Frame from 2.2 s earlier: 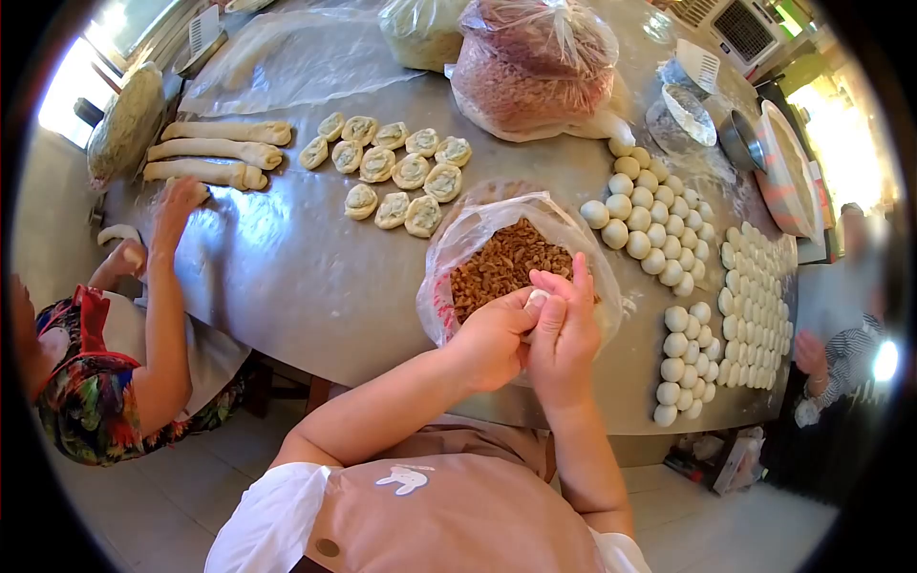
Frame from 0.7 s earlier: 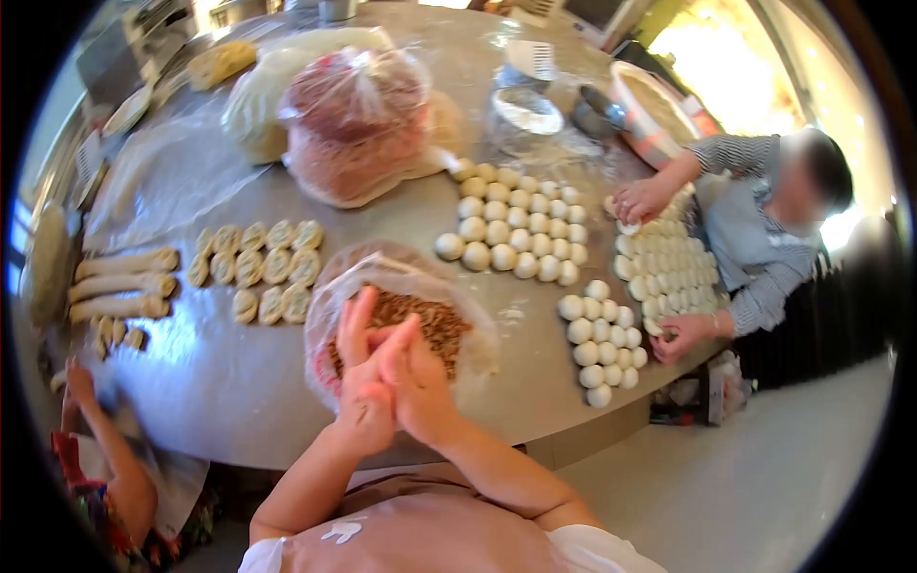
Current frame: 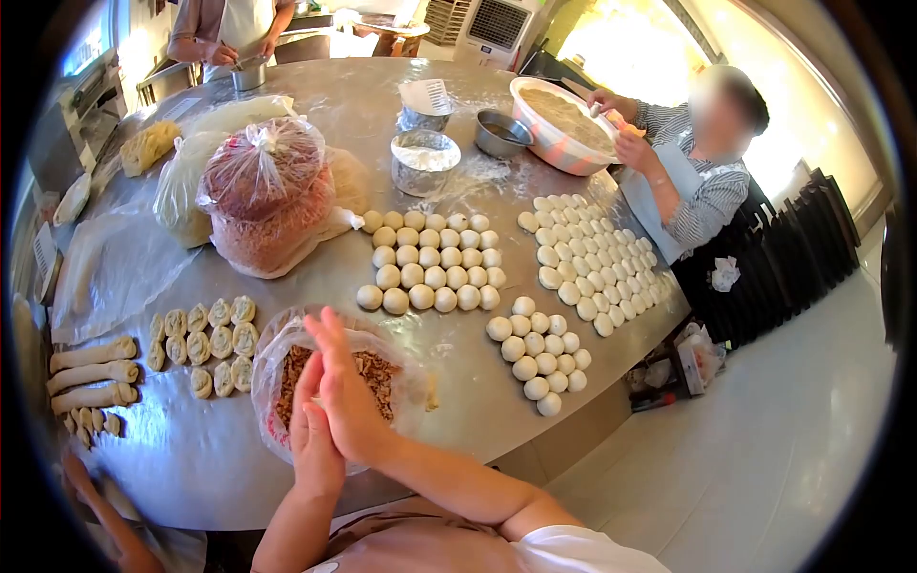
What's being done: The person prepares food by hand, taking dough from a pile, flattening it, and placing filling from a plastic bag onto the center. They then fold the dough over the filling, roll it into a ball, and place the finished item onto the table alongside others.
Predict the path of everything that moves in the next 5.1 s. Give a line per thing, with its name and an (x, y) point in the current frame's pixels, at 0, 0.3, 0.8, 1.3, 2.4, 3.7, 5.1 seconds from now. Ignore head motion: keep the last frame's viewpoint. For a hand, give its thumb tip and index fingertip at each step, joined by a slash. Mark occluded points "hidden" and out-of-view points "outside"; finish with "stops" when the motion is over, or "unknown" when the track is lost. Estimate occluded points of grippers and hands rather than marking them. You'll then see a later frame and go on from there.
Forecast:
filled white dough ball: hidden (297, 420) (299, 428) (308, 421) (573, 329) (544, 304) (544, 304)
left hand: (305, 399)/(327, 361) (260, 391)/(293, 398) (271, 410)/(303, 405) (251, 420)/(291, 362) (297, 411)/(313, 372) (160, 416)/(157, 411) (168, 397)/(154, 397)
right hand: (330, 374)/(316, 319) (311, 407)/(312, 349) (302, 420)/(292, 411) (318, 402)/(309, 401) (585, 313)/(571, 315) (385, 397)/(385, 376) (358, 438)/(357, 420)

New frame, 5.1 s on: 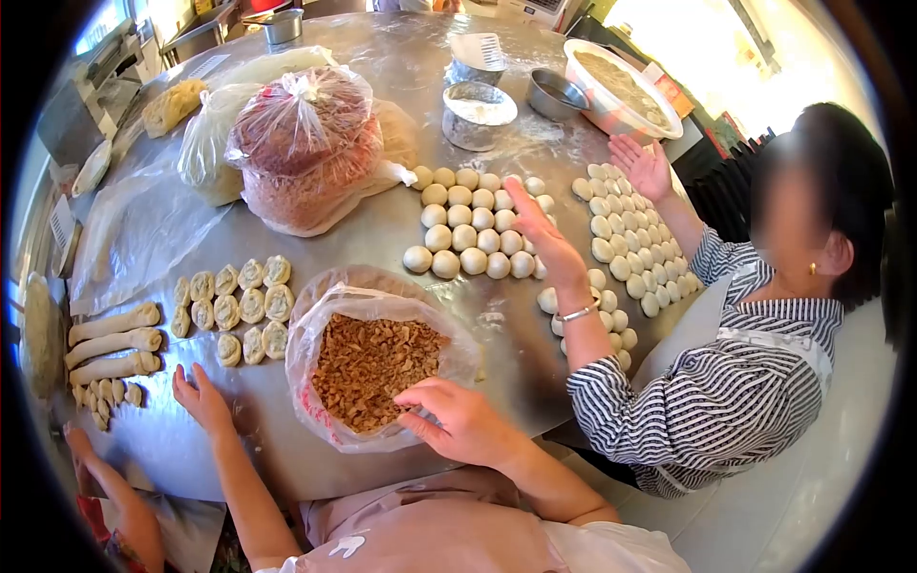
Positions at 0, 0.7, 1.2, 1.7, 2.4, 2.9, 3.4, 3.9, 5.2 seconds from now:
left hand: (192, 366)/(178, 365) (189, 363)/(174, 365) (189, 360)/(174, 363) (189, 364)/(174, 364) (191, 366)/(177, 364) (189, 367)/(175, 364) (185, 370)/(172, 366) (187, 369)/(175, 365) (207, 335)/(206, 336)
right hand: (405, 420)/(406, 400) (407, 423)/(407, 404) (403, 427)/(401, 408) (406, 432)/(406, 414) (402, 436)/(400, 415) (403, 431)/(403, 411) (410, 423)/(406, 401) (403, 422)/(402, 399) (374, 412)/(377, 397)

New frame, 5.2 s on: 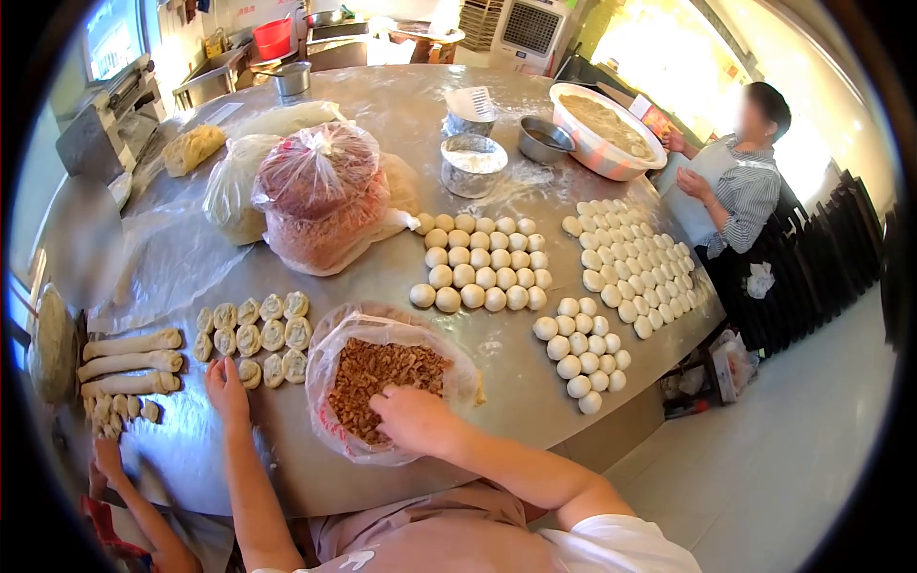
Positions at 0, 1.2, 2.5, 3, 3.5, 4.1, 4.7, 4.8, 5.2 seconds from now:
round pale dough piece: (202, 347) (200, 358) (373, 400) (372, 395) (370, 392) (362, 378) (366, 395) stops
left hand: (228, 360)/(227, 362) (209, 352)/(195, 349) (360, 376)/(384, 365) (368, 380)/(381, 366) (370, 380)/(379, 371) (369, 379)/(354, 356) (361, 377)/(375, 368) stops
right hand: (385, 426)/(387, 413) (387, 412)/(389, 393) (381, 396)/(370, 377) (387, 397)/(374, 376) (384, 396)/(381, 362) (419, 409)/(414, 388) (380, 395)/(371, 376) (378, 396)/(370, 376) (372, 410)/(381, 355)

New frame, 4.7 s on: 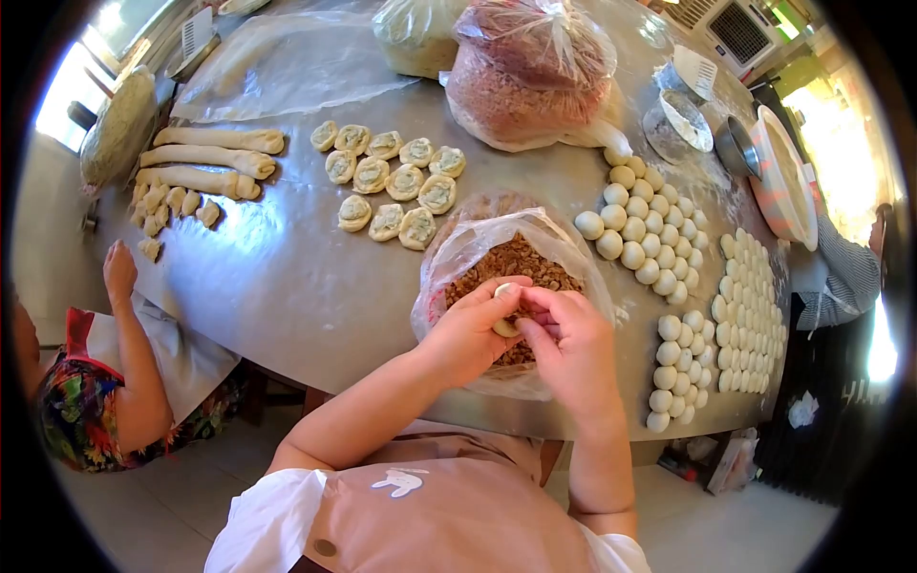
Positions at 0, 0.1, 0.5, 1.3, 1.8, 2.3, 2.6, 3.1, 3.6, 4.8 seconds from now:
round pale dough piece: (506, 309) (507, 310) (514, 311) (549, 334) (551, 333) (559, 327) (509, 326) (518, 343) (541, 353) (710, 382)
left hand: (511, 286)/(530, 283) (512, 292)/(529, 287) (511, 290)/(534, 283) (533, 329)/(558, 298) (482, 302)/(500, 225) (558, 311)/(563, 280) (468, 260)/(503, 307) (490, 297)/(521, 321) (526, 348)/(557, 294) (570, 381)/(577, 355)
right hand: (527, 320)/(531, 294) (522, 319)/(528, 293) (522, 339)/(565, 280) (613, 321)/(572, 259) (571, 300)/(557, 284) (620, 353)/(610, 243) (556, 334)/(558, 265) (533, 348)/(508, 310) (567, 345)/(521, 316) (719, 366)/(716, 379)

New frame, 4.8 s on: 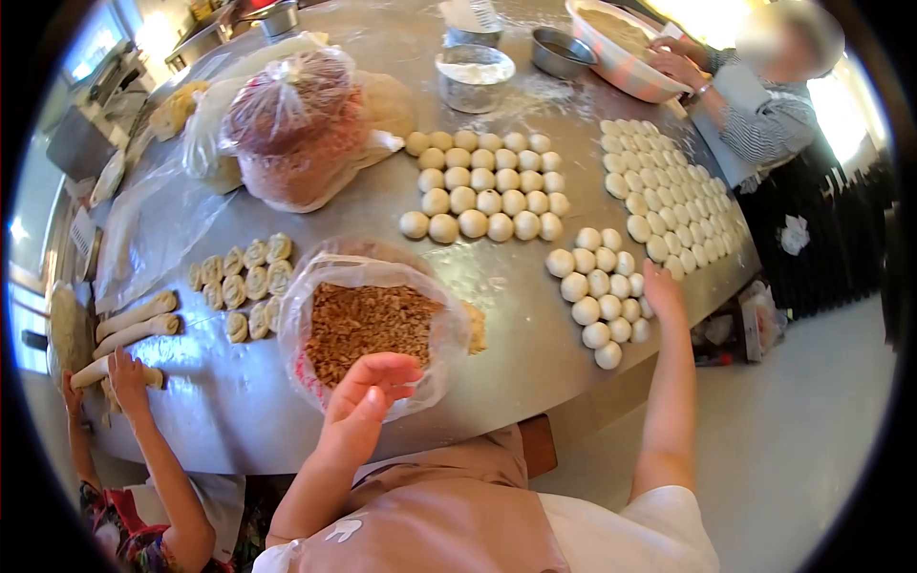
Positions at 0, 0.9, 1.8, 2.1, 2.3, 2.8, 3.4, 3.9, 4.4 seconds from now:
left hand: (376, 391)/(400, 360) (222, 181)/(274, 116) (480, 141)/(465, 141) (485, 110)/(480, 103) (471, 122)/(464, 107) (493, 177)/(485, 131) (514, 222)/(499, 170) (382, 207)/(486, 181) (484, 246)/(506, 224)
right hand: (647, 263)/(658, 276) (727, 254)/(709, 207) (546, 147)/(534, 123) (511, 123)/(486, 108) (509, 134)/(476, 115) (552, 178)/(500, 132) (577, 244)/(510, 185) unknown

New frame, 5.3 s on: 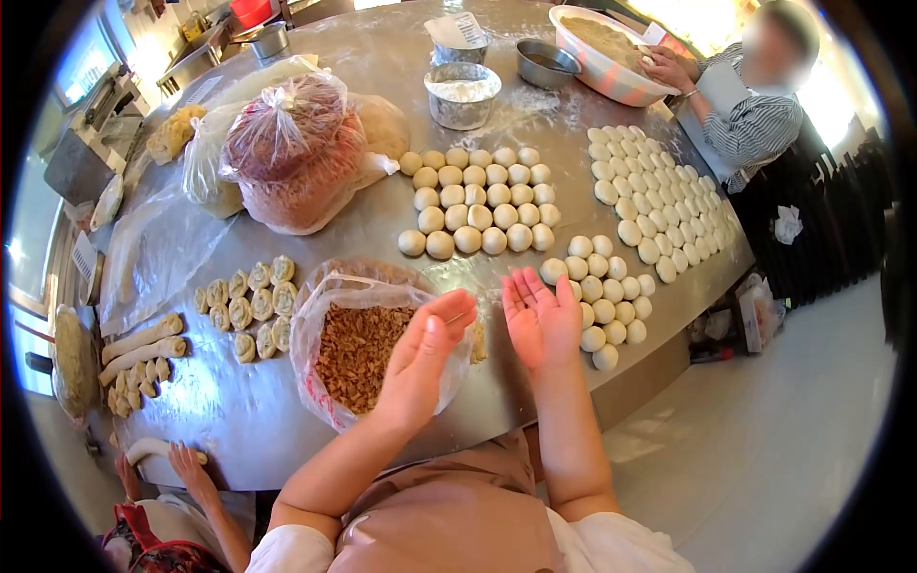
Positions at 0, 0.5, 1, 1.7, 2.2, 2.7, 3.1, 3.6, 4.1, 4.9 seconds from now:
left hand: (431, 315)/(463, 295) (393, 354)/(413, 333) (316, 377)/(327, 363) (263, 392)/(265, 383) (280, 390)/(265, 380) (282, 386)/(266, 374) (282, 387)/(265, 374) (281, 388)/(264, 374) (280, 389)/(263, 377) (235, 365)/(210, 365)
right hand: (561, 276)/(525, 273) (566, 294)/(547, 299) (514, 316)/(508, 313) (501, 280)/(494, 282) (425, 216)/(417, 223) (399, 183)/(395, 194) (385, 89)/(382, 92) (362, 27)/(376, 44) (454, 206)/(451, 208) (335, 360)/(331, 319)

